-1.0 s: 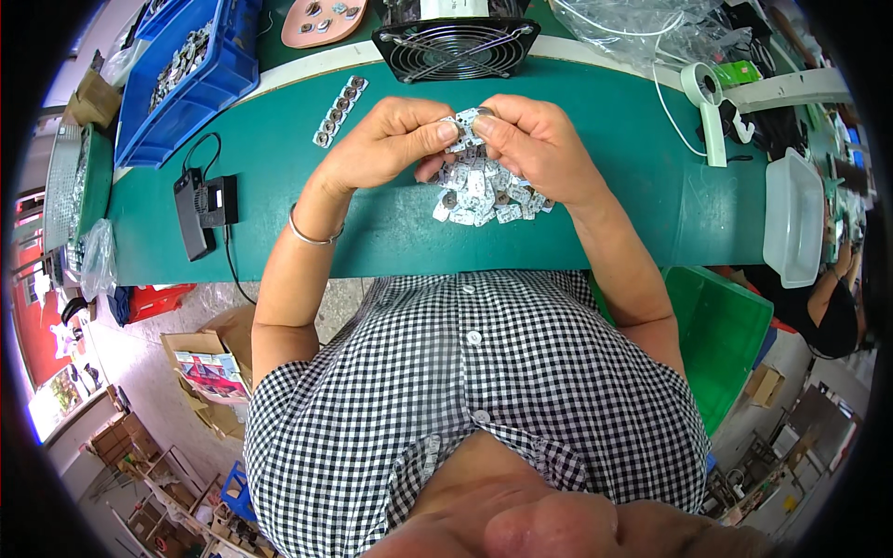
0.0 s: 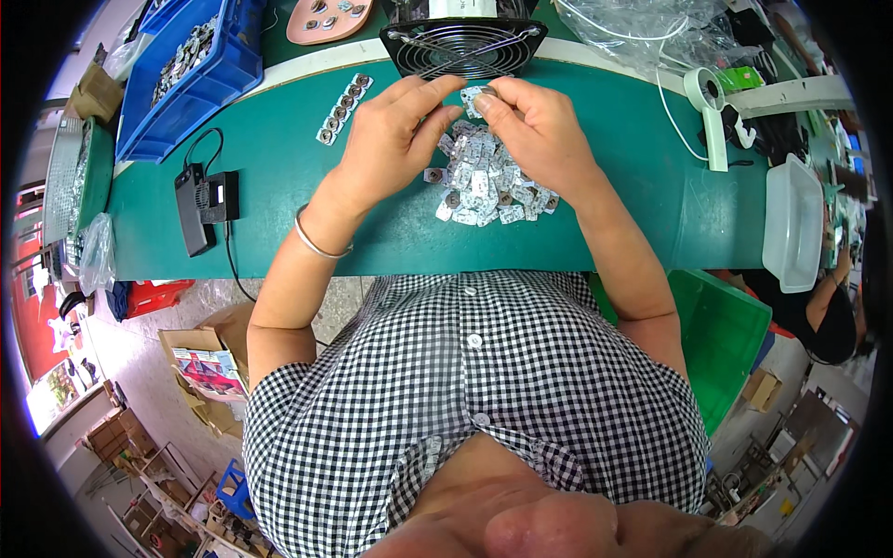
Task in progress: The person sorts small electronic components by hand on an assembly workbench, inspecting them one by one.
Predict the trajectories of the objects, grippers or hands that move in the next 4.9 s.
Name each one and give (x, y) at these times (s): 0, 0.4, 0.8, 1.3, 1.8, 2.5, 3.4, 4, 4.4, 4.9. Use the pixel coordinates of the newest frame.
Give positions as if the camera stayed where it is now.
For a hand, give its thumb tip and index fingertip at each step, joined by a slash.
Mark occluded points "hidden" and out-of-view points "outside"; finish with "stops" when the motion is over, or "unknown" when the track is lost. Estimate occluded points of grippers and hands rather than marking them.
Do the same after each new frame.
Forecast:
small white circuit board: (474, 100) (469, 99) (455, 69) (475, 109) (487, 126) (478, 111) (466, 79) hidden hidden hidden
strip of small circuit boards: (345, 109) (345, 109) (345, 109) (345, 109) (345, 109) (345, 109) (345, 109) (345, 109) (352, 98) (370, 116)
left hand: (454, 113)/(464, 81) (444, 106)/(456, 80) (436, 79)/(434, 56) (463, 122)/(458, 107) (440, 143)/(486, 99) (460, 129)/(478, 86) (447, 102)/(445, 77) (442, 137)/(434, 121) (356, 106)/(344, 94) (371, 119)/(376, 99)
right hand: (479, 100)/(501, 121) (472, 96)/(492, 117) (461, 70)/(479, 90) (480, 111)/(495, 129) (492, 129)/(495, 138) (484, 112)/(492, 133) (475, 76)/(484, 99) (538, 132)/(529, 129) (562, 141)/(551, 135) (543, 144)/(534, 140)

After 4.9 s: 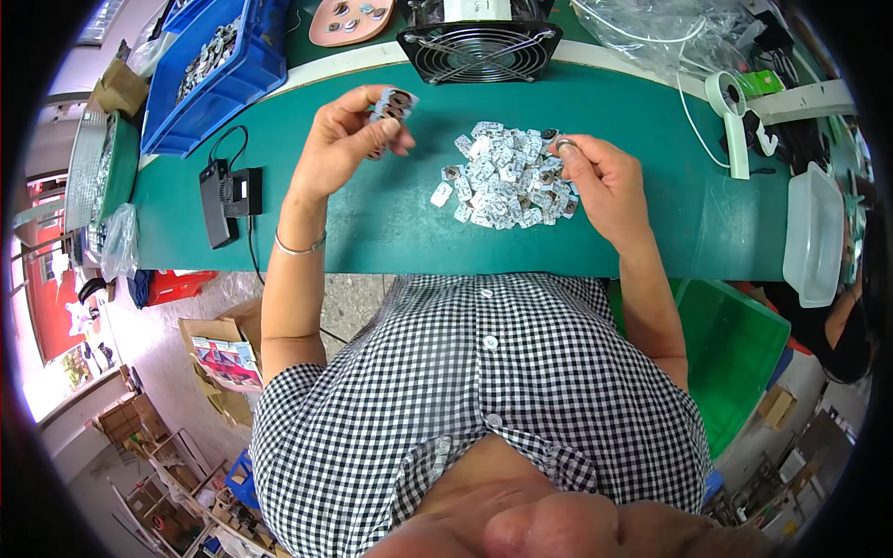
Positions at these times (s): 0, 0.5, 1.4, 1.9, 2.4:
strip of small circuit boards: (388, 119) (455, 128) (485, 141) (438, 111) hidden
small white circuit board: hidden hidden hidden (503, 111) (484, 103)
left hand: (391, 121)/(396, 102) (449, 147)/(474, 106) (488, 144)/(485, 133) (463, 119)/(474, 99) (460, 109)/(472, 83)
right hand: (561, 149)/(553, 144) (556, 154)/(543, 153) (505, 146)/(521, 163) (508, 112)/(513, 138) (493, 105)/(511, 128)

